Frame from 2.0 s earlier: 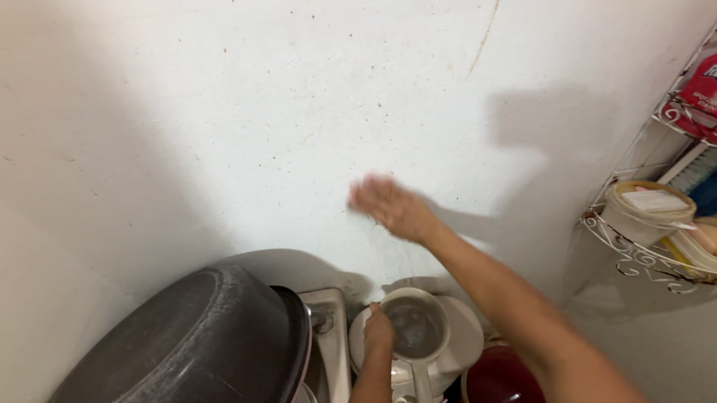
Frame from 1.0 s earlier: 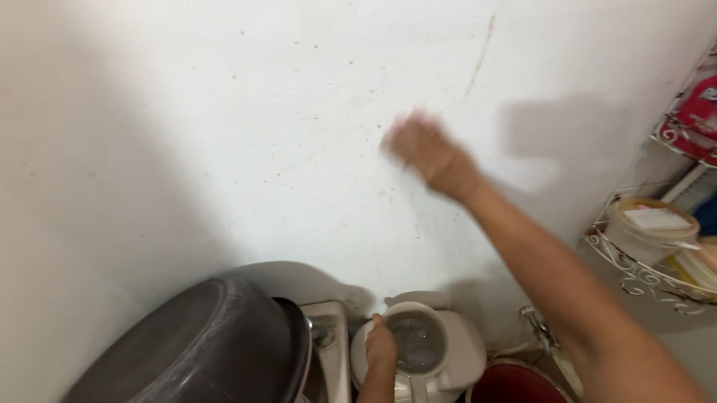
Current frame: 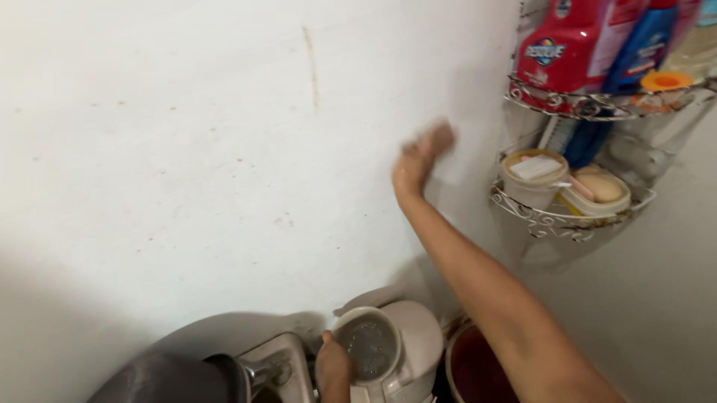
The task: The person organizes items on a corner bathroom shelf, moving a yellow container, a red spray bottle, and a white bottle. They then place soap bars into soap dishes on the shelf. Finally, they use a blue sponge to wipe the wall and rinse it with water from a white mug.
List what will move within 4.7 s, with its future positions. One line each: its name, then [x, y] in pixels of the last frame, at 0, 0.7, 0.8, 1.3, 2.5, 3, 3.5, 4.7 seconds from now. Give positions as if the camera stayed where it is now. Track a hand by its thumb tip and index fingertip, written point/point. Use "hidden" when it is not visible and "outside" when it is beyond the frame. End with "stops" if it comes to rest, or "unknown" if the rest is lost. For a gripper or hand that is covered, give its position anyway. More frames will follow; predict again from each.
white plastic water dipper with long handle: [366, 346] [361, 346] [361, 343] [354, 336] [346, 343] [355, 330] [348, 326] [371, 316]
small grayish-white sponge: [417, 146] [415, 190] [416, 217] [411, 227] [354, 281] [370, 264] [386, 247] [424, 259]
left hand: [338, 355]/[330, 337] [344, 356]/[323, 325] [343, 354]/[323, 322] [345, 334]/[332, 306] [331, 337]/[321, 313] [337, 333]/[327, 311] [342, 332]/[328, 310] [356, 312]/[348, 289]
right hand: [413, 147]/[444, 117] [414, 199]/[441, 183] [413, 212]/[438, 209] [407, 230]/[432, 216] [353, 286]/[357, 269] [344, 333]/[348, 320] [381, 245]/[408, 242] [430, 251]/[429, 247]

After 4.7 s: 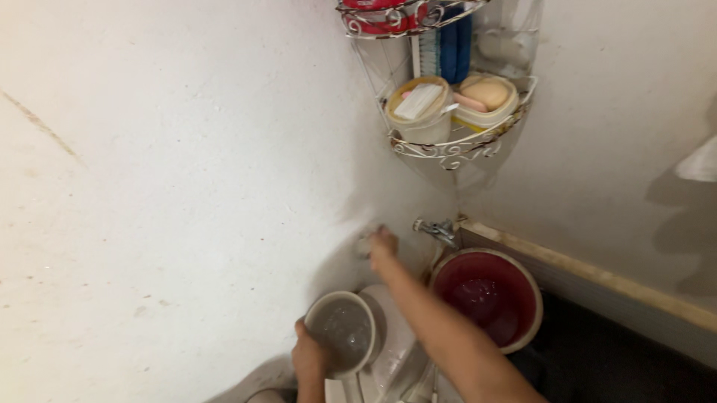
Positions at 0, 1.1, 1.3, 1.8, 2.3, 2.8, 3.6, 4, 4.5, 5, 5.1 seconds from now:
white plastic water dipper with long handle: [339, 334] [353, 342] [357, 352] [349, 355] [347, 342] [351, 363] [377, 333] [402, 307] [408, 288] stops
small grayish-white sponge: [367, 243] [235, 266] [274, 300] [296, 320] [315, 337] [332, 351] [321, 336] [335, 324] [348, 314] [358, 306] [337, 325]
left hand: [322, 339]/[302, 318] [339, 360]/[308, 344] [347, 359]/[321, 338] [319, 370]/[307, 356] [321, 334]/[333, 333] [329, 334]/[332, 326] [309, 327]/[305, 323] [354, 337]/[329, 332] [346, 342]/[328, 327] [370, 315]/[363, 298] [350, 336]/[342, 318]
right hand: [369, 233]/[367, 228] [216, 318]/[234, 266] [246, 331]/[268, 281] [331, 366]/[334, 357] [336, 372]/[342, 361] [343, 337]/[336, 312] [408, 322]/[397, 313] [433, 295]/[418, 285] [437, 279]/[424, 270] [432, 283]/[417, 272] [431, 282]/[418, 272]

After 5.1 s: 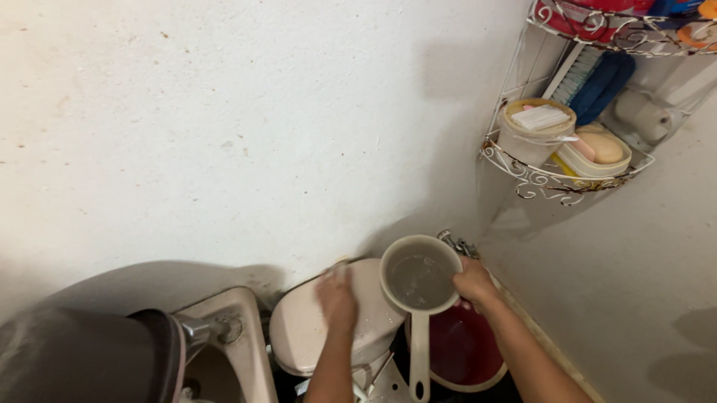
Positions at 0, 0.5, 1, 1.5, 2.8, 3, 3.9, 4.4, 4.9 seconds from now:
white plastic water dipper with long handle: [421, 274] [417, 273] [426, 270] [410, 287] [349, 298] [349, 294] [349, 309] stops
small grayish-white sponge: [339, 272] [352, 265] [364, 258] hidden [291, 311] [301, 306] [356, 275] hidden hidden
left hand: [345, 287]/[346, 269] [390, 302]/[378, 281] [389, 274]/[379, 255] [397, 315]/[395, 297] [301, 322]/[297, 301] [293, 314]/[289, 288] [358, 277]/[357, 264] [346, 264]/[357, 271] [338, 261]/[358, 267]
right hand: [451, 277]/[443, 265] [450, 274]/[440, 261] [455, 270]/[446, 261] [445, 278]/[434, 266] [392, 288]/[385, 270] [389, 288]/[382, 274] [370, 277]/[368, 266] [350, 295]/[354, 282] [349, 271]/[358, 277]

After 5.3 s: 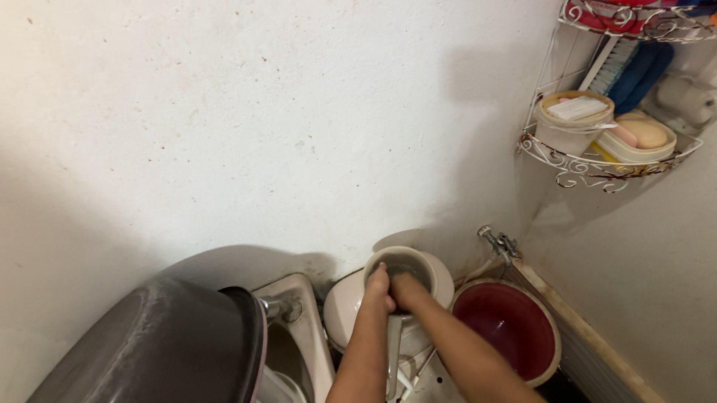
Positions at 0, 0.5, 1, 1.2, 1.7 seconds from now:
left hand: [382, 261]/[395, 267] [387, 246]/[404, 256] [388, 245]/[395, 262] [384, 239]/[385, 242] [373, 247]/[395, 269]
right hand: [389, 291]/[392, 287] [399, 246]/[393, 251] [400, 253]/[383, 263] [399, 255]/[387, 254] [394, 255]/[385, 270]

